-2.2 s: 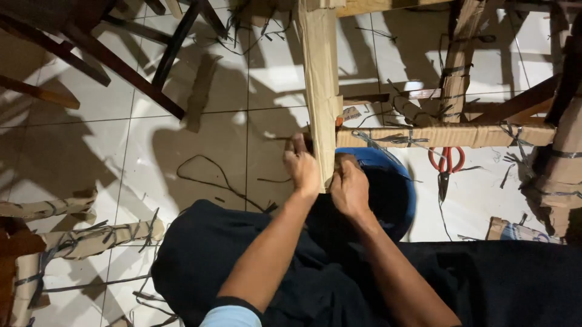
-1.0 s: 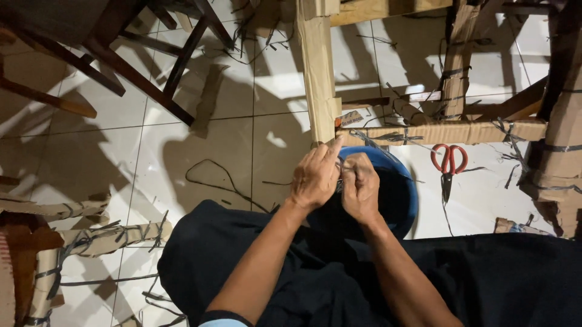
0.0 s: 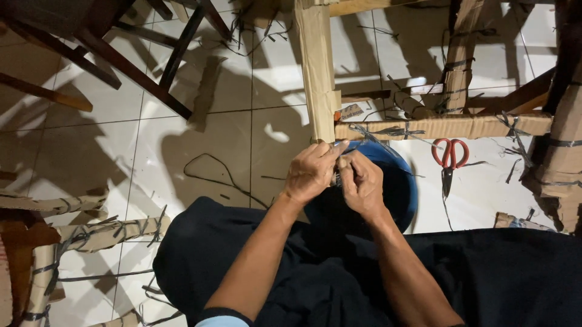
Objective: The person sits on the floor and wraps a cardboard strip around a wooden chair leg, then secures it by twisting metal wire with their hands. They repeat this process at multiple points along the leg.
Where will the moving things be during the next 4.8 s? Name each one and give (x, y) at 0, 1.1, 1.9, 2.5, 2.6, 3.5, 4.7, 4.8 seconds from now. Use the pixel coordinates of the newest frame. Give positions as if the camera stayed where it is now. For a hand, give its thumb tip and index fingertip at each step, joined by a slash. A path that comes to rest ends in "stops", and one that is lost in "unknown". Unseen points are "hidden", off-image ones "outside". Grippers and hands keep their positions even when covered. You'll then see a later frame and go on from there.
short dark wire tie: (338, 154) (335, 151) (320, 149) (327, 145) (325, 147) (324, 149) (332, 151) (333, 151)
left hand: (331, 158)/(346, 146) (334, 143)/(324, 155) (315, 141)/(317, 129) (322, 144)/(322, 134) (324, 156)/(319, 147) (309, 159)/(309, 166) (323, 145)/(327, 150) (324, 145)/(327, 151)
right hand: (345, 158)/(341, 173) (334, 158)/(342, 143) (322, 155)/(320, 144) (326, 155)/(325, 161) (330, 153)/(326, 161) (348, 149)/(346, 158) (339, 154)/(337, 168) (339, 152)/(336, 164)

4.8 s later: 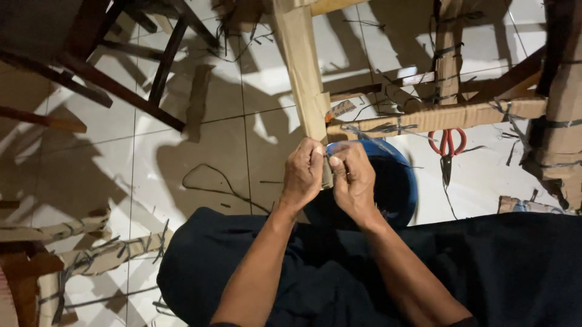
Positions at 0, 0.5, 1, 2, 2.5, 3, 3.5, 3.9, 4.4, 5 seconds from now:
short dark wire tie: (326, 154) (328, 155) (330, 159) (328, 153) (317, 143) (324, 145) (324, 152) stops
left hand: (317, 149)/(321, 154) (317, 151)/(320, 158) (329, 161)/(327, 159) (326, 151)/(322, 145) (316, 146)/(313, 139) (318, 160)/(317, 136) (316, 156)/(320, 151) (324, 162)/(321, 158) (322, 159)/(321, 159) (314, 161)/(314, 165)
right hand: (332, 155)/(331, 167) (327, 163)/(329, 168) (340, 157)/(337, 170) (335, 154)/(335, 157) (323, 161)/(322, 157) (328, 158)/(325, 157) (326, 153)/(326, 159) (327, 152)/(325, 159) (327, 151)/(325, 158) (326, 151)/(330, 157)

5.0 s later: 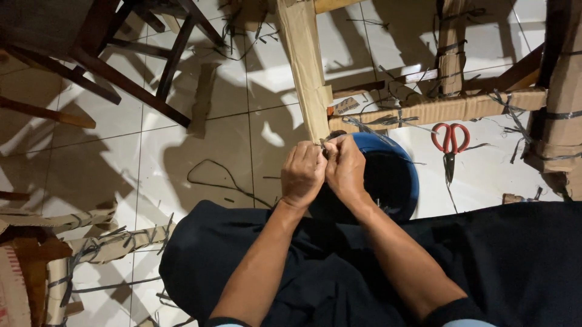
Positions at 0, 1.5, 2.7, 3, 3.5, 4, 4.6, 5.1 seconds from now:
long brown cardboard strip: (307, 69) (307, 69) (313, 48) (309, 49) (315, 53) (311, 52) (312, 50) (315, 54)
left hand: (316, 152)/(316, 156) (311, 152)/(309, 148) (324, 57)/(306, 46) (282, 20)/(326, 37) (288, 24)/(317, 47) (292, 34)/(321, 44) (298, 24)/(313, 32) (291, 26)/(300, 40)
right hand: (328, 142)/(332, 148) (337, 138)/(338, 147) (326, 69)/(334, 46) (319, 61)/(317, 56) (316, 65)/(324, 59) (313, 58)/(318, 78) (304, 54)/(314, 52) (328, 47)/(322, 65)

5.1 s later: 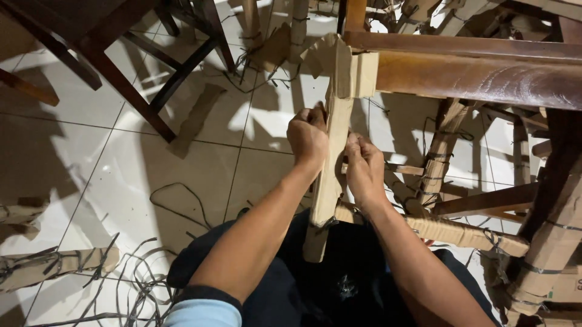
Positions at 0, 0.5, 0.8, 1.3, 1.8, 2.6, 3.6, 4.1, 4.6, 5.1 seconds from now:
long brown cardboard strip: (336, 136) (336, 137) (335, 137) (336, 136) (335, 134) (334, 138) (334, 148) (334, 165) (331, 161) (333, 159)
left hand: (321, 105)/(325, 118) (342, 135)/(328, 119) (343, 138)/(327, 116) (344, 136)/(328, 115) (352, 136)/(334, 121) (356, 101)/(355, 108) (349, 142)/(345, 129) (351, 146)/(336, 135) (361, 148)/(349, 144) (352, 139)/(344, 134)
right hand: (353, 139)/(340, 150) (338, 151)/(341, 145) (338, 155)/(343, 155) (349, 159)/(351, 152) (346, 150)/(338, 139) (334, 143)/(341, 145) (323, 171)/(341, 183) (363, 250)/(335, 247) (336, 287)/(340, 292) (321, 232)/(322, 227)

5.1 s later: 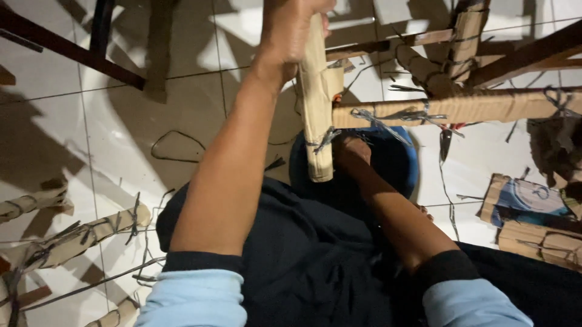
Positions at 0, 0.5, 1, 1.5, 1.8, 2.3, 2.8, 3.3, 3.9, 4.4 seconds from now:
long brown cardboard strip: (312, 50) (306, 45) (304, 42) (304, 26) (304, 24) (310, 26) (303, 28) stops
short dark wire tie: hidden (348, 147) (418, 85) outside outside outside outside outside outside outside
left hand: (333, 9)/(321, 5) (333, 4)/(318, 21) outside outside outside outside/(300, 4) outside/(285, 10) outside outside outside
right hand: (332, 144)/(332, 138) (355, 153)/(357, 154) (447, 100)/(445, 107) outside outside outside/(332, 4) outside outside/(339, 8) outside outside

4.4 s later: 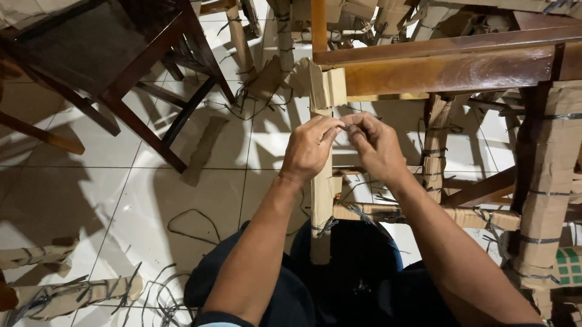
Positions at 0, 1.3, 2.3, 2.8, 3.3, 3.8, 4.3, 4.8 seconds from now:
short dark wire tie: (345, 127) (330, 125) (330, 125) (325, 127) (326, 123) (331, 127) (340, 124) (339, 114)
left hand: (340, 129)/(343, 129) (319, 121)/(321, 107) (329, 138)/(326, 138) (300, 125)/(300, 137) (306, 111)/(311, 126) (320, 113)/(325, 125) (335, 134)/(335, 126) (336, 131)/(334, 132)
right hand: (351, 131)/(342, 127) (338, 139)/(333, 138) (335, 128)/(341, 136) (351, 130)/(356, 136) (355, 109)/(353, 126) (343, 124)/(345, 139) (359, 112)/(360, 132) (342, 128)/(333, 116)

